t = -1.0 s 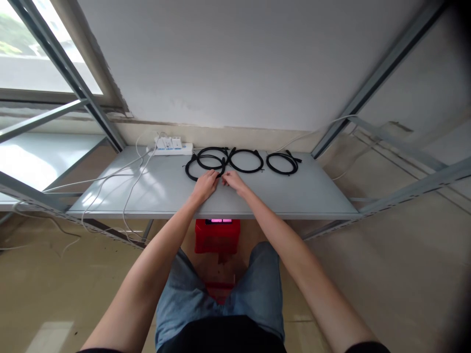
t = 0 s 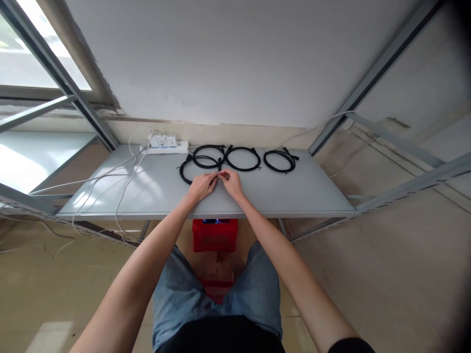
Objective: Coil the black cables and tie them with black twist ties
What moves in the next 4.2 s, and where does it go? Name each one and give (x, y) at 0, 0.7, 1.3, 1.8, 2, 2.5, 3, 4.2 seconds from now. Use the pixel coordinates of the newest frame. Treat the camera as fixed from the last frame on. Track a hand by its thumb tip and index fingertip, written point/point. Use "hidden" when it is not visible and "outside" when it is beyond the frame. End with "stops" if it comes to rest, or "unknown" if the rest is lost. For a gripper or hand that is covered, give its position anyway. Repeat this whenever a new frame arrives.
left hand: (216, 179)/(217, 180) (215, 179)/(216, 179) (215, 180)/(216, 182) (214, 179)/(216, 180) (214, 179)/(215, 180) (215, 171)/(216, 173) stops

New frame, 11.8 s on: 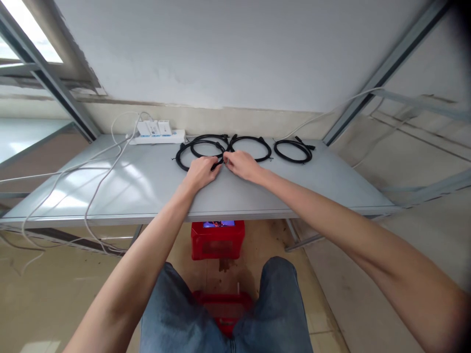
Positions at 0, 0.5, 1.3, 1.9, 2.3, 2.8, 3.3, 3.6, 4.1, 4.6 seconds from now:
coiled black cable: (199, 157) (200, 156) (200, 158) (200, 158) (203, 155) (208, 150) (205, 158) stops
left hand: (219, 166)/(217, 168) (219, 165)/(216, 168) (219, 169)/(222, 160) (220, 167)/(214, 171) (222, 163)/(215, 170) (221, 160)/(213, 164) (214, 156)/(205, 170) (207, 156)/(207, 160) (197, 156)/(199, 141) (184, 149)/(168, 134)
right hand: (228, 164)/(225, 164) (227, 162)/(226, 165) (228, 161)/(230, 167) (236, 154)/(235, 162) (237, 155)/(236, 163) (237, 155)/(238, 163) (233, 152)/(232, 159) (236, 146)/(229, 142) (243, 157)/(235, 162) (243, 157)/(237, 136)

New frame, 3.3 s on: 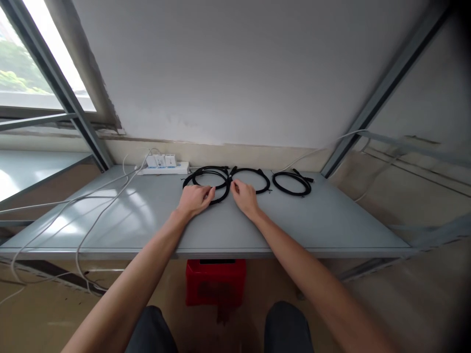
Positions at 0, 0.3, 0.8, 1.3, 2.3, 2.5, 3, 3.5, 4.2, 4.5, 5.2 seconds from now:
left hand: (213, 188)/(204, 201) (207, 187)/(206, 190) (196, 187)/(200, 173) (186, 180)/(172, 166) (192, 187)/(198, 190) (195, 190)/(201, 192) (195, 189)/(201, 192) (195, 189)/(201, 192) (196, 191)/(202, 193) (202, 195)/(204, 197) (205, 198)/(205, 200)
right hand: (232, 183)/(231, 190) (235, 178)/(228, 174) (242, 189)/(234, 193) (241, 188)/(236, 169) (239, 188)/(231, 192) (239, 188)/(231, 191) (241, 187)/(232, 191) (240, 188)/(232, 191) (238, 191)/(230, 194) stops

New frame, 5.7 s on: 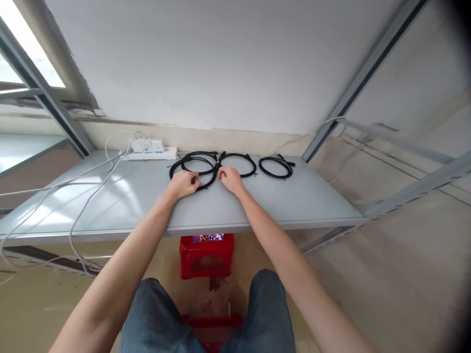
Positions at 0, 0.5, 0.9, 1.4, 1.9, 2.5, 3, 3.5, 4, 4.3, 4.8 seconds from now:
black twist tie: (207, 188) (209, 187) (208, 174) (210, 174) (211, 175) (210, 176) (210, 174) (207, 175) (207, 179) (206, 178) (209, 174)
left hand: (197, 182)/(195, 185) (207, 187)/(201, 187) (205, 177)/(204, 175) (204, 178)/(207, 171) (205, 178)/(207, 171) (204, 177)/(206, 171) (205, 177)/(207, 171) (203, 178)/(206, 172) (200, 181)/(203, 178) (200, 181)/(203, 177) (202, 181)/(206, 173)
right hand: (225, 175)/(218, 179) (218, 177)/(215, 180) (208, 171)/(210, 182) (210, 176)/(209, 178) (214, 176)/(212, 179) (212, 169)/(209, 176) (204, 171)/(209, 179) (203, 178)/(205, 178) (204, 181)/(207, 181) (206, 180)/(207, 180) (211, 175)/(208, 176)

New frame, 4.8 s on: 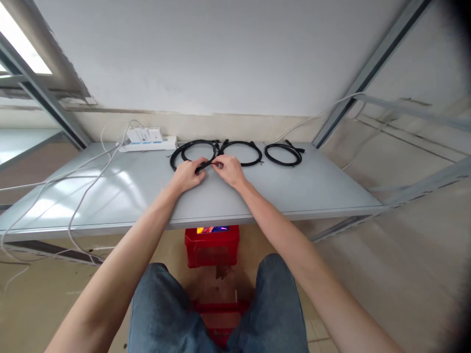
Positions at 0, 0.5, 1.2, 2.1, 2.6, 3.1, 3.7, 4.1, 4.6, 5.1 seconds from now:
coiled black cable: (193, 158) (192, 158) (192, 158) (191, 160) (192, 160) (191, 160) (190, 158) (198, 155) (207, 162) (206, 172)
black twist tie: (210, 164) (208, 164) (208, 164) (219, 155) (266, 179) (275, 185) stops
left hand: (203, 172)/(208, 163) (205, 168)/(205, 167) (206, 168)/(205, 167) (206, 172)/(201, 177) (207, 173)/(200, 180) (208, 173)/(203, 178) (201, 165)/(200, 170) (203, 168)/(202, 168) (176, 158)/(182, 154) (189, 157)/(189, 157)
right hand: (213, 165)/(210, 166) (212, 167)/(207, 169) (207, 164)/(209, 167) (217, 156)/(218, 160) (271, 177)/(262, 177) (281, 175)/(272, 177) (190, 163)/(199, 175) (209, 153)/(210, 156) (226, 150)/(229, 151) (221, 152)/(220, 153)

